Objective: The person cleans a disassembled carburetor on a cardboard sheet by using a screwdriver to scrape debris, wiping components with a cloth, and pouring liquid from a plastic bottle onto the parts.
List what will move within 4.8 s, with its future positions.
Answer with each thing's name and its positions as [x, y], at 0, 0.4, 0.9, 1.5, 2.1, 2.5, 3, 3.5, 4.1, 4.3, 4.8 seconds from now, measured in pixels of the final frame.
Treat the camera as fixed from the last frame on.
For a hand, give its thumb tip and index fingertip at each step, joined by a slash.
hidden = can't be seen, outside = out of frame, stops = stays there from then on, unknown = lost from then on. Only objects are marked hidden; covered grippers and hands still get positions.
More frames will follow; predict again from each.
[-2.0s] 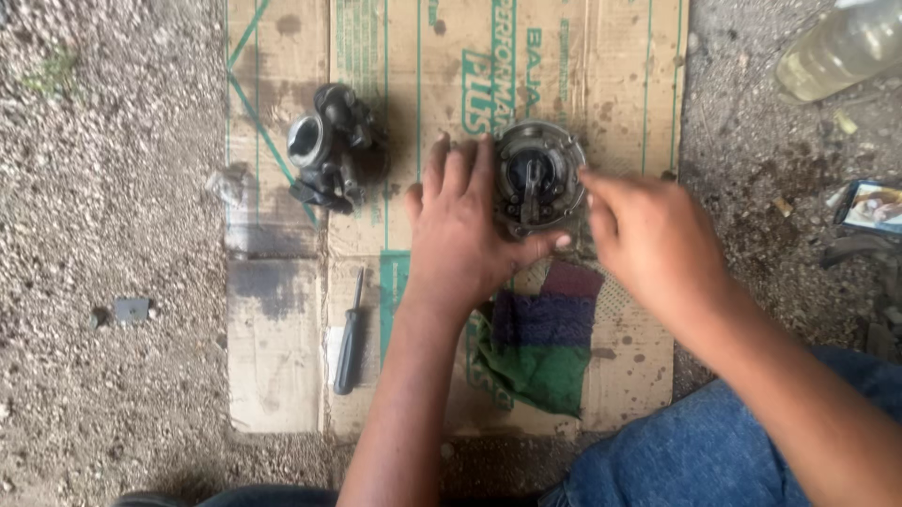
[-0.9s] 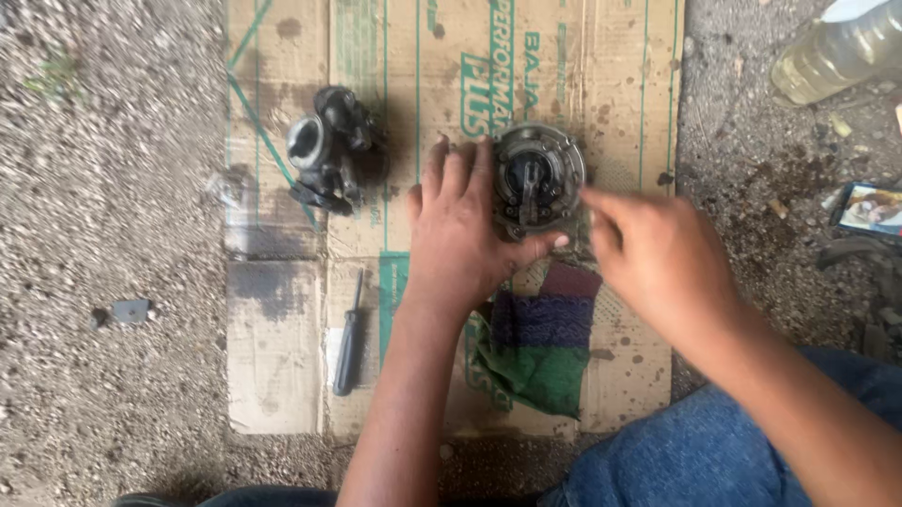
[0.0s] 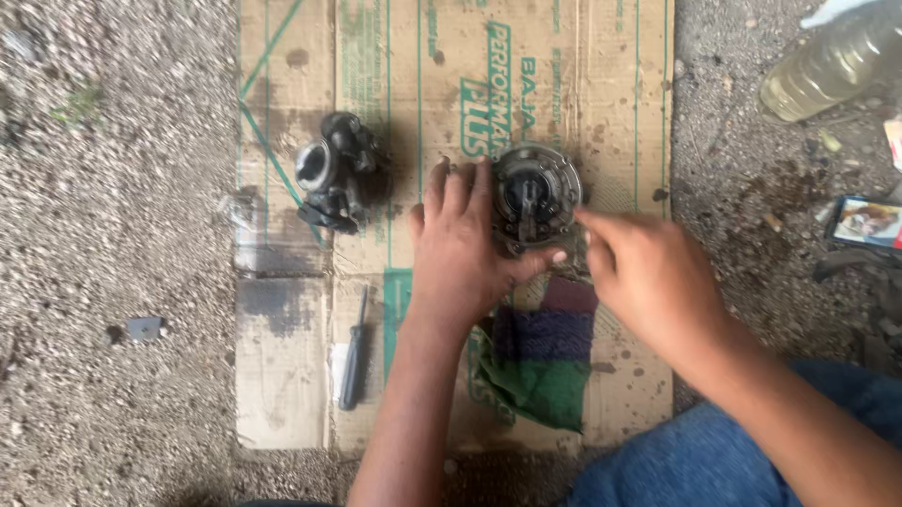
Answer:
right hand: [595, 241]/[576, 215] [592, 245]/[571, 219] [589, 251]/[575, 216] [594, 246]/[578, 217] [586, 219]/[575, 190] [595, 231]/[578, 208] [587, 225]/[571, 199] [589, 241]/[574, 216] [594, 216]/[581, 191] [587, 208]/[570, 185] [579, 210]/[567, 183]

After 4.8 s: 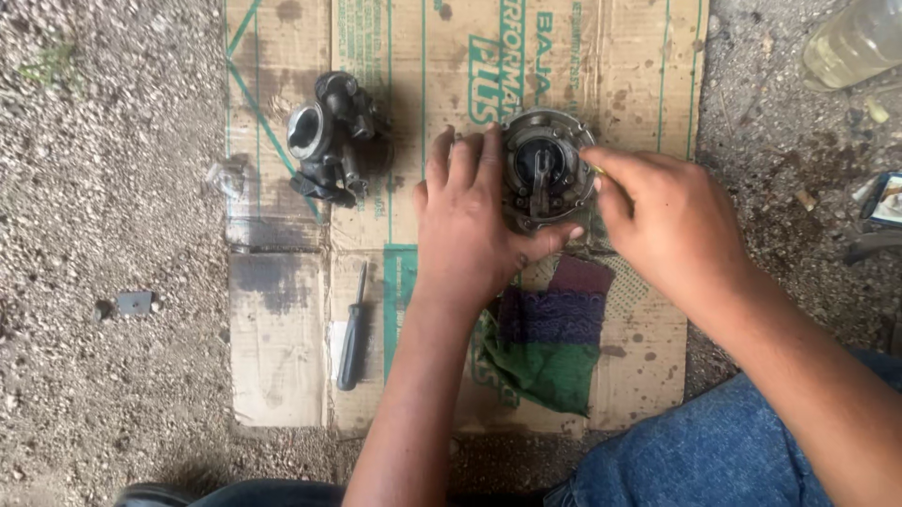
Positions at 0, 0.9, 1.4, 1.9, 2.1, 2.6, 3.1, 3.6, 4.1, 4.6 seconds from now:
round metal carburetor housing: [547, 163] [547, 164] [548, 166] [551, 167] [550, 163] [559, 166] [546, 157] [538, 164] [528, 147] [522, 145]
yellow screwdriver: [598, 170] hidden hidden hidden hidden [625, 171] [602, 187] [574, 201] [554, 190] [544, 191]
left hand: [581, 240]/[482, 123] [582, 242]/[485, 127] [581, 243]/[483, 127] [583, 242]/[487, 123] [581, 243]/[484, 128] [567, 244]/[515, 106] [496, 171]/[491, 143] [485, 167]/[483, 140] [541, 217]/[425, 100] [537, 217]/[440, 102]
right hand: [599, 183]/[586, 152] [595, 187]/[583, 157] [608, 201]/[588, 176] [618, 215]/[594, 188] [611, 208]/[589, 187] [643, 169]/[616, 164] [608, 199]/[619, 184] [580, 203]/[594, 213] [561, 199]/[575, 200] [552, 199]/[569, 200]

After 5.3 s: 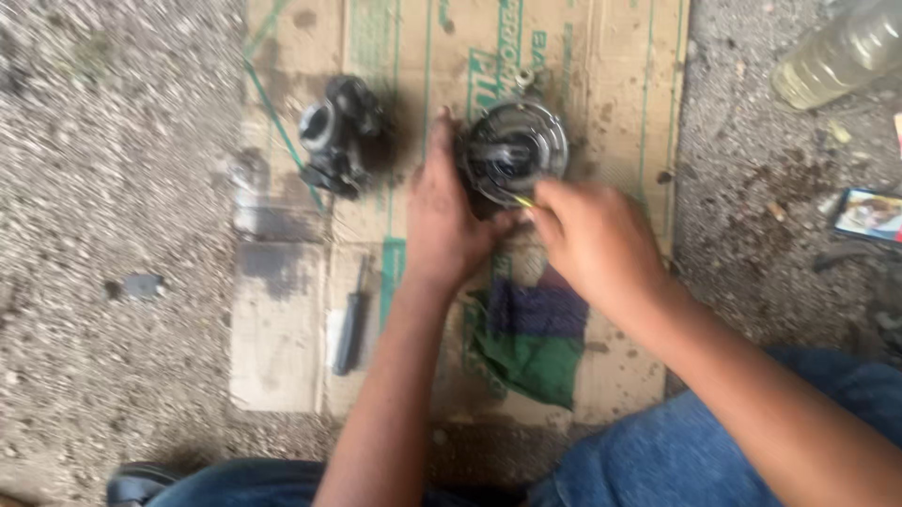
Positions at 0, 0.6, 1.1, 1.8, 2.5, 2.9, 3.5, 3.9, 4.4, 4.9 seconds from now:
round metal carburetor housing: [514, 151] [511, 156] [513, 156] [517, 159] [519, 156] [509, 150] [532, 159] [527, 159] stops
yellow screwdriver: [526, 203] [519, 189] [525, 190] [543, 193] [554, 183] [603, 157] [618, 195] [599, 197] [588, 186] [577, 179]
left hand: [526, 217]/[436, 114] [521, 221]/[438, 128] [526, 215]/[442, 133] [527, 223]/[445, 126] [532, 223]/[450, 127] [543, 215]/[480, 189] [536, 223]/[469, 150] [538, 224]/[459, 149] [537, 224]/[459, 149] [540, 227]/[457, 159]
right hand: [535, 210]/[548, 211] [526, 200]/[539, 199] [533, 196]/[542, 202] [548, 189]/[561, 199] [557, 184]/[565, 190] [602, 165]/[615, 135] [613, 209]/[602, 185] [595, 207]/[584, 176] [598, 196]/[585, 171] [593, 207]/[584, 175]

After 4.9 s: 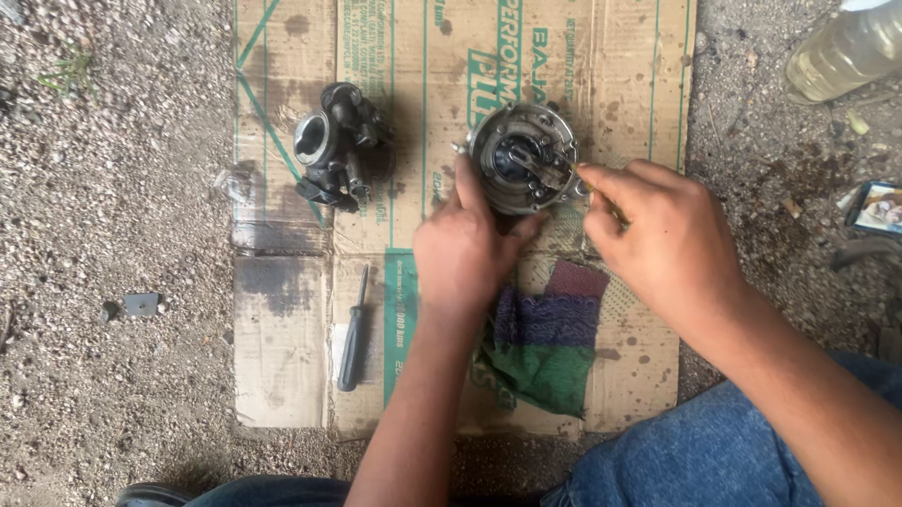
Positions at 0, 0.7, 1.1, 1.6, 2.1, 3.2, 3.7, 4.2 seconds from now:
yellow screwdriver: [581, 173] [581, 195] [596, 182] [614, 164] [634, 145] [660, 138] [590, 154] [632, 137]
green and purple cloth: [540, 348] [540, 348] [540, 348] [540, 348] [540, 348] [518, 293] [504, 296] [504, 296]
left hand: [543, 223]/[454, 155] [543, 224]/[449, 163] [549, 221]/[450, 165] [552, 221]/[454, 165] [540, 247]/[452, 239] [536, 263]/[487, 213] [546, 224]/[464, 124] [530, 224]/[488, 111]
right hand: [599, 202]/[588, 169] [576, 187]/[560, 164] [585, 197]/[569, 170] [582, 190]/[571, 162] [654, 168]/[635, 143] [666, 161]/[650, 134] [613, 168]/[598, 154] [649, 160]/[637, 137]

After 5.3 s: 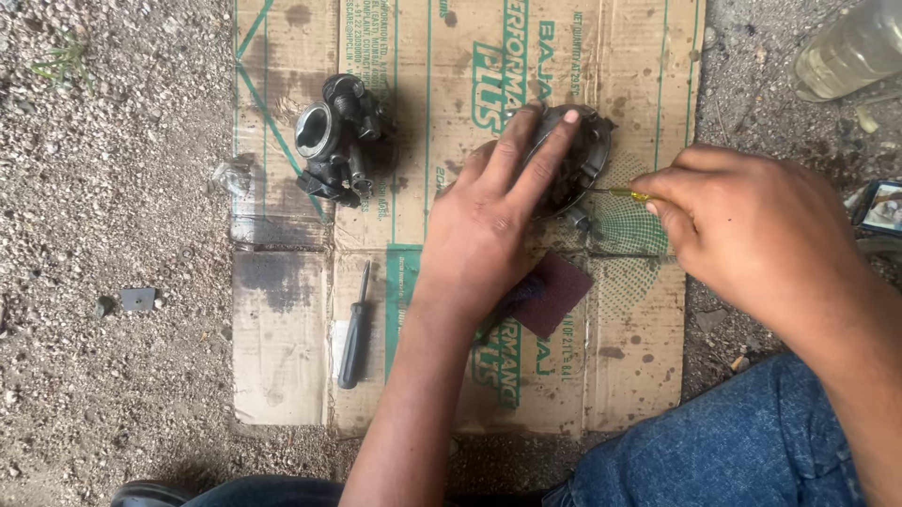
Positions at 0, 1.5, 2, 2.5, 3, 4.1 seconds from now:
round metal carburetor housing: [567, 158] [564, 158] [536, 145] [516, 135] [516, 135] [514, 117]
yellow screwdriver: [637, 194] [653, 195] [663, 218] [654, 254] [665, 219] [652, 105]
green and purple cloth: [519, 297] [519, 297] [519, 297] [535, 298] [550, 270] [513, 252]
left hand: [523, 226]/[571, 111] [521, 221]/[579, 116] [499, 204]/[531, 80] [505, 292]/[515, 274] [534, 287]/[540, 250] [506, 159]/[482, 105]
right hand: [657, 206]/[647, 190] [654, 217]/[648, 184] [662, 238]/[648, 217] [660, 269]/[630, 250] [683, 232]/[653, 226] [669, 111]/[648, 105]

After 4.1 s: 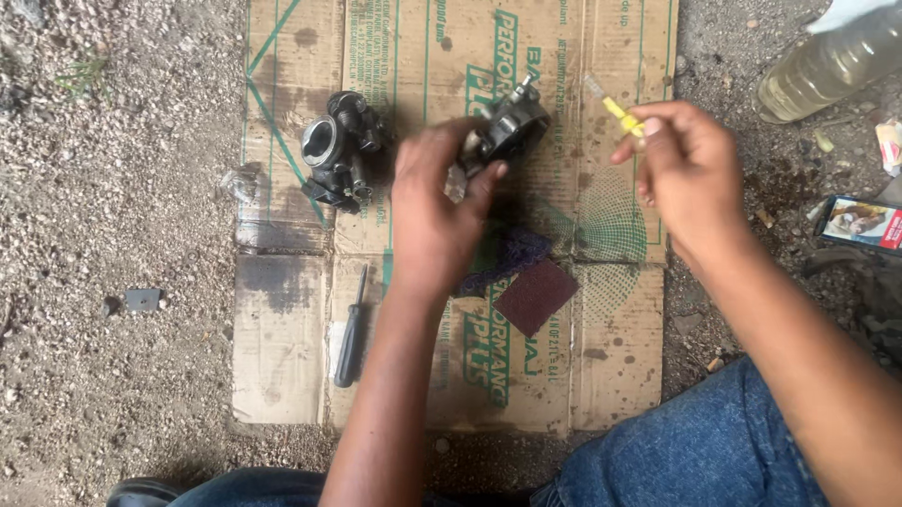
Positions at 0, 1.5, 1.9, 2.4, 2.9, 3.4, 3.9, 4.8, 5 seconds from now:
yellow screwdriver: [629, 123] [528, 177] [523, 177] [532, 188] [541, 197] [549, 206] [556, 185] [542, 201] [539, 204]
left hand: [497, 169]/[476, 119] [504, 182]/[470, 101] [502, 188]/[468, 111] [503, 187]/[467, 111] [497, 186]/[463, 105] [498, 185]/[467, 104] [493, 182]/[454, 111] [502, 196]/[464, 114] [505, 194]/[464, 114]
right hand: [644, 127]/[625, 122] [556, 201]/[543, 183] [553, 204]/[538, 184] [539, 211]/[529, 192] [539, 210]/[525, 191] [558, 200]/[533, 190] [557, 208]/[554, 165] [540, 232]/[528, 187] [551, 225]/[558, 170]

